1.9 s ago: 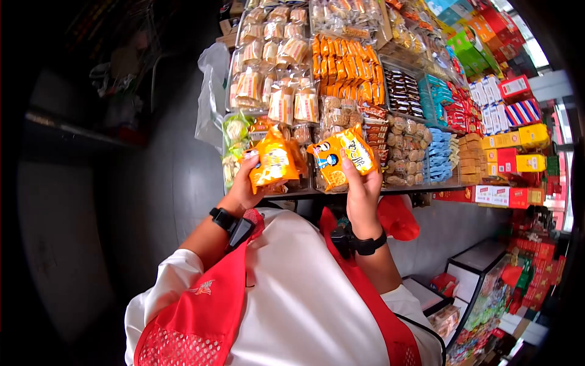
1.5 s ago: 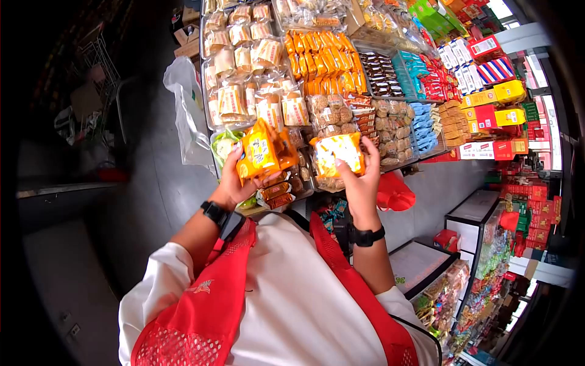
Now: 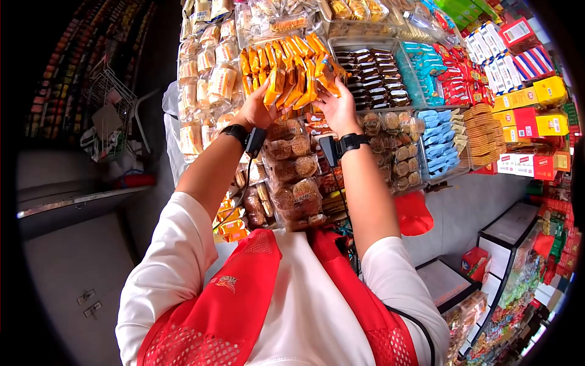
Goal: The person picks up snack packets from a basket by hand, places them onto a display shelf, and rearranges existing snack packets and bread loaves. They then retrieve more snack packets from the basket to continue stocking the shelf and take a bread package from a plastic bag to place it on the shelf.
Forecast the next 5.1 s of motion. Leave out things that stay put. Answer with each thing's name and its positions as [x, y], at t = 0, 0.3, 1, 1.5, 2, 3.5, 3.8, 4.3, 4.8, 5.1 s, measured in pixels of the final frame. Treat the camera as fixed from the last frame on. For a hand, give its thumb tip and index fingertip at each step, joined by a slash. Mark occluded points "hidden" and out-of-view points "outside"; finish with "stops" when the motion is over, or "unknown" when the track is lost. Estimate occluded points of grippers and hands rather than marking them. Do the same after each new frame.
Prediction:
bunch of orange snack packets: [291, 84] [292, 92] [292, 100] [298, 102] [299, 101] [311, 98] [313, 98] [315, 97] [318, 94] [303, 98]
orange cartoon snack packet: [329, 75] [326, 75] [322, 78] [318, 79] [320, 76] [390, 177] stops
left hand: [267, 80]/[285, 79] [279, 91]/[288, 87] [275, 87]/[282, 96] [294, 86]/[290, 104] [297, 82]/[288, 99] [315, 102]/[306, 82] [305, 103]/[296, 89] [314, 105]/[305, 90] [312, 99]/[309, 92] [285, 102]/[271, 87]
right hand: [336, 78]/[323, 74] [336, 79]/[323, 75] [325, 79]/[322, 80] [324, 77]/[320, 88] [325, 76]/[324, 86] [397, 183]/[391, 174] [399, 186]/[393, 177] [395, 188]/[390, 178] stops

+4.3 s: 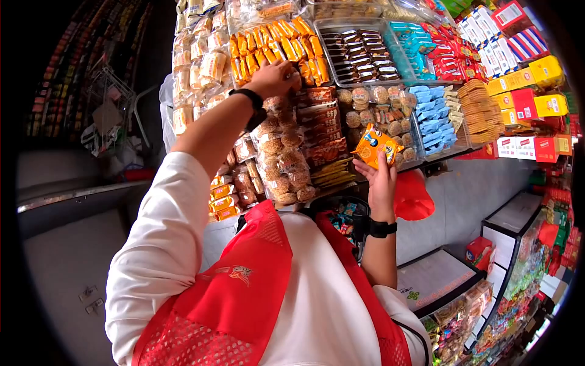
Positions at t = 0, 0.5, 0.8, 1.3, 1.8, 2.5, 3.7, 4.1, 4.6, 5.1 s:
bunch of orange snack packets: [302, 73] [305, 72] [290, 76] [290, 76] hidden hidden hidden hidden hidden hidden
orange cartoon snack packet: [377, 146] [375, 144] [375, 146] [355, 129] [255, 67] [253, 79] hidden hidden hidden hidden
left hand: [299, 79]/[290, 67] [298, 75]/[296, 70] [270, 77]/[258, 66] [275, 87]/[269, 80] [288, 98]/[278, 95] [252, 92]/[253, 95] [266, 82]/[258, 83] [263, 90]/[252, 70] [281, 92]/[266, 68] [283, 89]/[265, 68]
right hand: [384, 153]/[378, 145] [381, 150]/[376, 142] [382, 151]/[378, 145] [361, 132]/[360, 126] [255, 66]/[265, 55] [258, 88]/[269, 89] [371, 183]/[377, 177] [391, 195]/[397, 190] [396, 203]/[401, 199] [401, 208]/[402, 204]

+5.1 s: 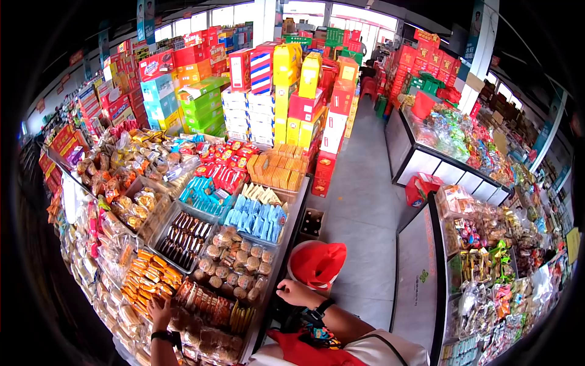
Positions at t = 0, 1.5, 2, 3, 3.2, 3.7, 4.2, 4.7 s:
left hand: [168, 302]/[151, 297] [173, 302]/[166, 287] [150, 365]/[142, 357] outside outside outside [316, 359]/[318, 360] [329, 349]/[325, 345]
right hand: [278, 292]/[280, 288] [292, 319]/[294, 316] [258, 305]/[259, 301] outside outside [369, 365]/[370, 365] [383, 353]/[390, 355] [352, 337]/[352, 337]

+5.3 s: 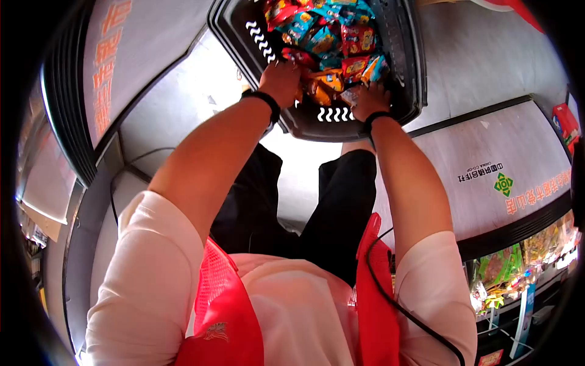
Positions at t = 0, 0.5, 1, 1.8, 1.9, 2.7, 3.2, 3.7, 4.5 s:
orange cartoon snack packet: [322, 85] [318, 87] [283, 65] [259, 100] [270, 99] [120, 284] [64, 291] hidden hidden
orange cartoon snack packet: [353, 93] [332, 89] [309, 86] [342, 110] [352, 114] [146, 288] hidden hidden hidden
left hand: [285, 91]/[295, 67] [295, 78]/[290, 63] [265, 66]/[270, 56] [237, 101]/[252, 102] [250, 98]/[261, 101] [114, 295]/[120, 265] [65, 296]/[58, 281] unknown
right hand: [355, 108]/[359, 88] [329, 106]/[336, 73] [313, 98]/[317, 73] [347, 108]/[363, 90] [358, 118]/[372, 93] [125, 295]/[101, 256] unknown

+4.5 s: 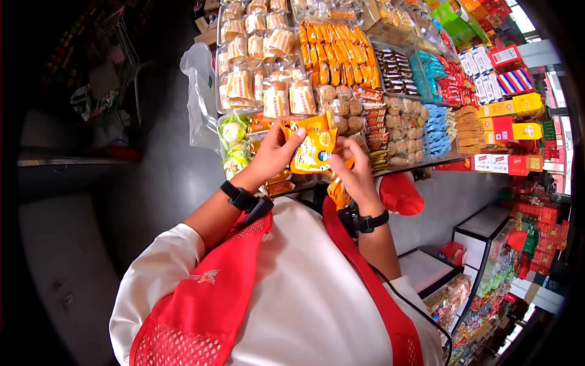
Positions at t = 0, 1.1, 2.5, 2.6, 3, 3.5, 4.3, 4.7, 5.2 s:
orange cartoon snack packet: [311, 145] [311, 54] [310, 67] [310, 67] [312, 70] [317, 72] hidden hidden hidden
orange cartoon snack packet: [339, 189] [329, 80] [325, 88] [325, 87] [328, 93] [339, 91] [336, 96] [339, 77] [264, 185]
left hand: [303, 132]/[302, 122] [302, 95]/[300, 81] [242, 133]/[244, 127] [242, 136]/[244, 130] [271, 120]/[272, 107] [321, 86]/[312, 63] [316, 77]/[306, 58] [287, 104]/[280, 81] [195, 143]/[197, 136]
right hand: [331, 155]/[333, 147] [316, 54]/[323, 61] [309, 79]/[318, 60] [309, 76]/[320, 59] [308, 80]/[321, 58] [327, 76]/[318, 57] [316, 81]/[313, 72] [316, 50]/[319, 45] [259, 160]/[259, 150]

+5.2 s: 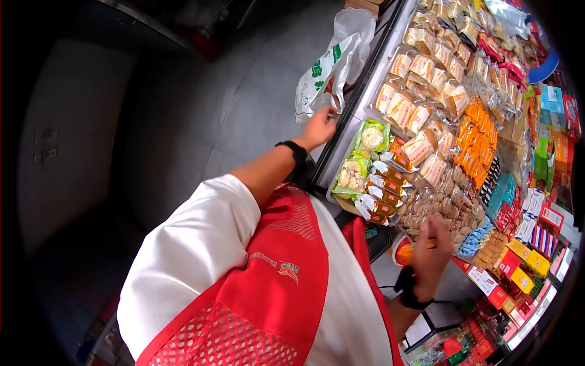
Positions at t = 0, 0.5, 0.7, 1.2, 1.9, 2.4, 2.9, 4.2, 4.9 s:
orange cartoon snack packet: [416, 248] [324, 192] [305, 143] [307, 140] hidden hidden [322, 228] [352, 274] [399, 307]
wrapped bread package: hidden [332, 70] [332, 70] [332, 70] hidden hidden [325, 86] [459, 139] [482, 228]
white plastic bag with green print: [324, 82] [330, 72] [328, 73] [321, 88] [302, 96] [311, 83] [339, 71] stops
left hand: [332, 119]/[336, 112] [313, 86]/[317, 80] [312, 88]/[319, 85] [330, 92]/[330, 93] [330, 81]/[327, 82] [331, 78]/[335, 83] [317, 73]/[330, 79] [446, 146]/[447, 136] [378, 293]/[403, 279]
right hand: [426, 227]/[429, 218] [328, 179]/[332, 169] [307, 134]/[312, 127] [300, 132]/[304, 131] [290, 148]/[292, 146] [297, 140]/[296, 138] [333, 211]/[332, 202] [361, 260]/[362, 256] [400, 304]/[409, 299]

